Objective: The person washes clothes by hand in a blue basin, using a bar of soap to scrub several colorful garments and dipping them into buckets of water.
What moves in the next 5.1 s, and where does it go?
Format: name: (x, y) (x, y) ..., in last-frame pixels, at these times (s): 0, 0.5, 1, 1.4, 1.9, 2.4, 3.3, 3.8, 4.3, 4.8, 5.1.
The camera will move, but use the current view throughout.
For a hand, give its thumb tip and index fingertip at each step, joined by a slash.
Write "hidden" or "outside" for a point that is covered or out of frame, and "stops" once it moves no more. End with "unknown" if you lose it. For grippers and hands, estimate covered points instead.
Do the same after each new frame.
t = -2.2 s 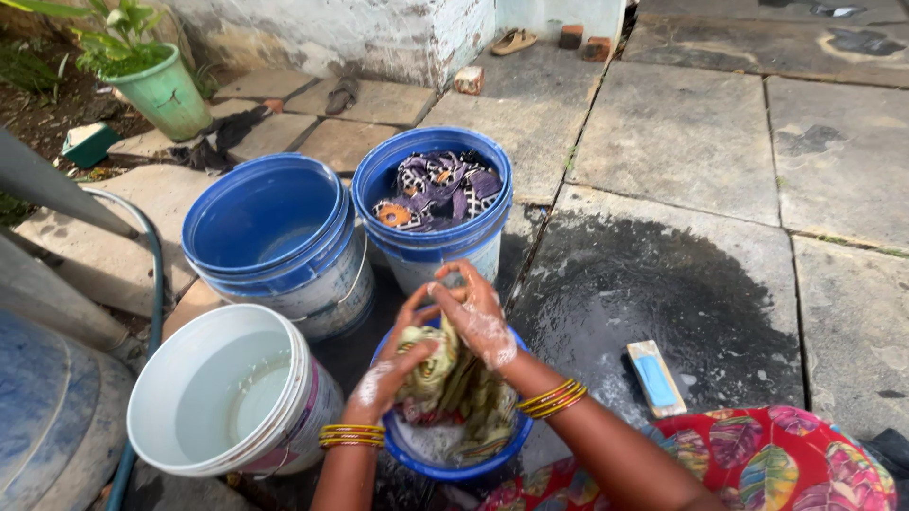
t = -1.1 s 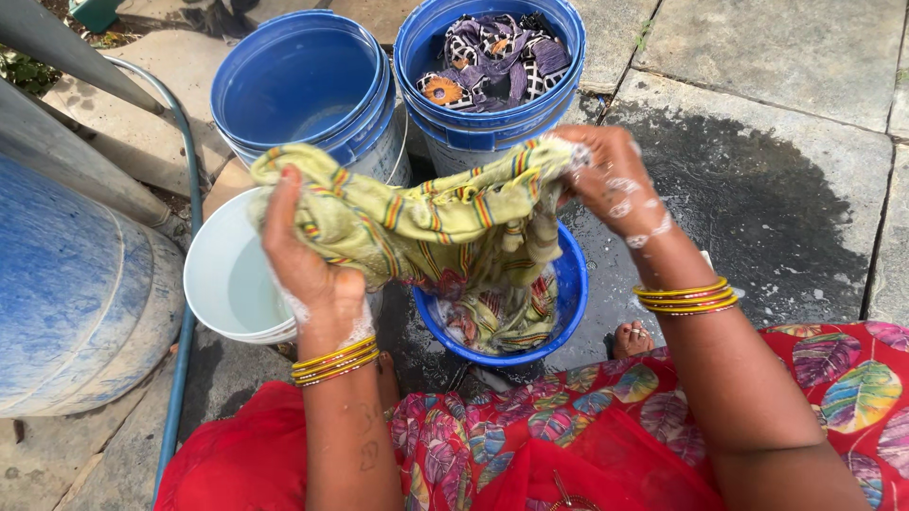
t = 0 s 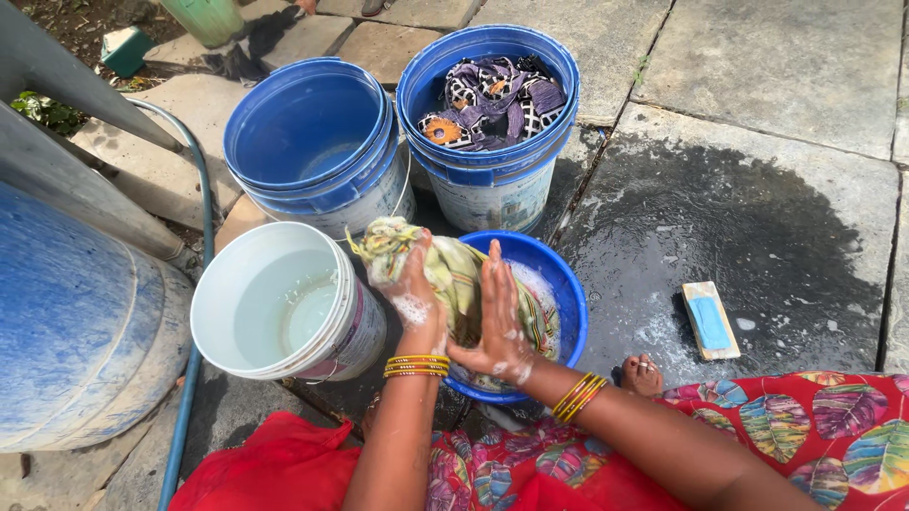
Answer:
yellow-green and red-orange striped garment: (447, 277) (475, 299) (488, 272) (527, 265) (459, 298) (461, 312) (464, 306) (465, 307) (463, 315) (467, 313) (465, 308)
left hand: (425, 240)/(387, 229) (473, 283)/(452, 245) (448, 272)/(474, 247) (517, 291)/(541, 283) (539, 334)/(519, 297) unknown
right hand: (447, 339)/(491, 261) (458, 311)/(451, 276) (488, 299)/(471, 275) (507, 238)/(511, 207) (471, 300)/(473, 261) (495, 303)/(474, 258) (492, 306)/(473, 259) (494, 304)/(474, 258) (488, 315)/(461, 271) (492, 320)/(466, 274) (497, 323)/(460, 269)

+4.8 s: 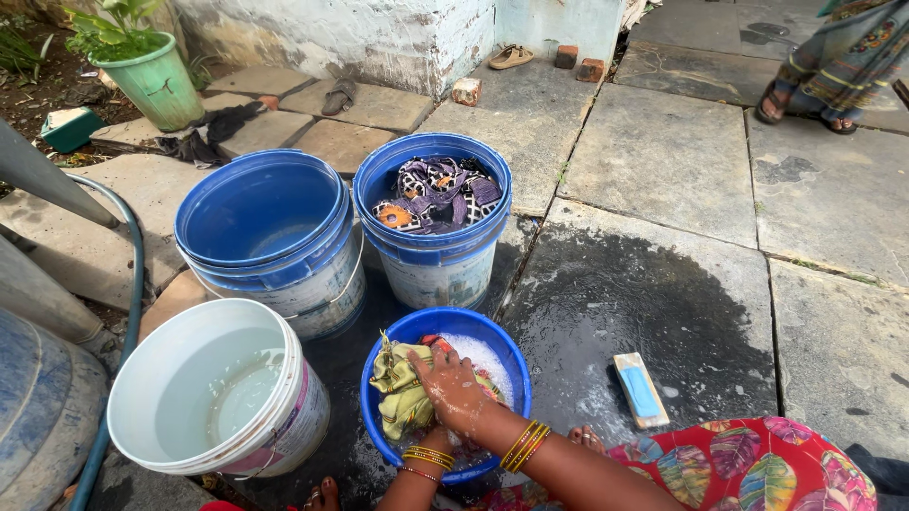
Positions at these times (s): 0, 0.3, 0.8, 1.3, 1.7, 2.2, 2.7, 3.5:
yellow-green and red-orange striped garment: (413, 390) (412, 385) (421, 384) (421, 380) (397, 348) (378, 377) (393, 369) (472, 349)
left hand: (491, 402)/(477, 365) (493, 407)/(477, 369) (498, 411)/(483, 379) (494, 402)/(484, 378) (410, 308)/(410, 294) (386, 329)/(379, 310) (369, 345)/(399, 327) (436, 366)/(458, 357)
right hand: (439, 395)/(413, 349) (444, 397)/(408, 344) (430, 337)/(431, 342) (435, 343)/(448, 359) (520, 246)/(551, 190) (402, 365)/(459, 311) (427, 425)/(407, 386) (462, 337)/(441, 291)

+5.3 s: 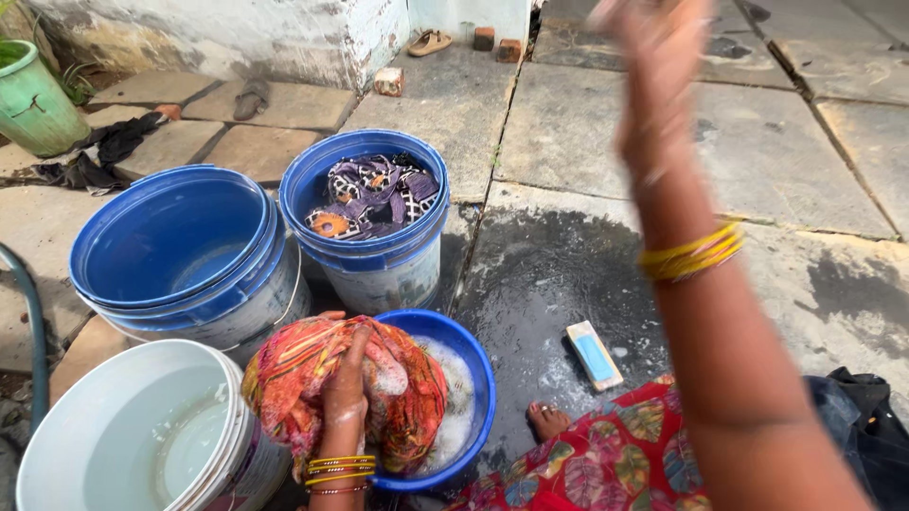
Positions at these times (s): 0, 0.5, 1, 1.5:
yellow-green and red-orange striped garment: (348, 386) (330, 359) (348, 375) (361, 372)
left hand: (365, 329)/(342, 315) (337, 306)/(352, 304) (382, 354)/(365, 322) (369, 359)/(378, 332)

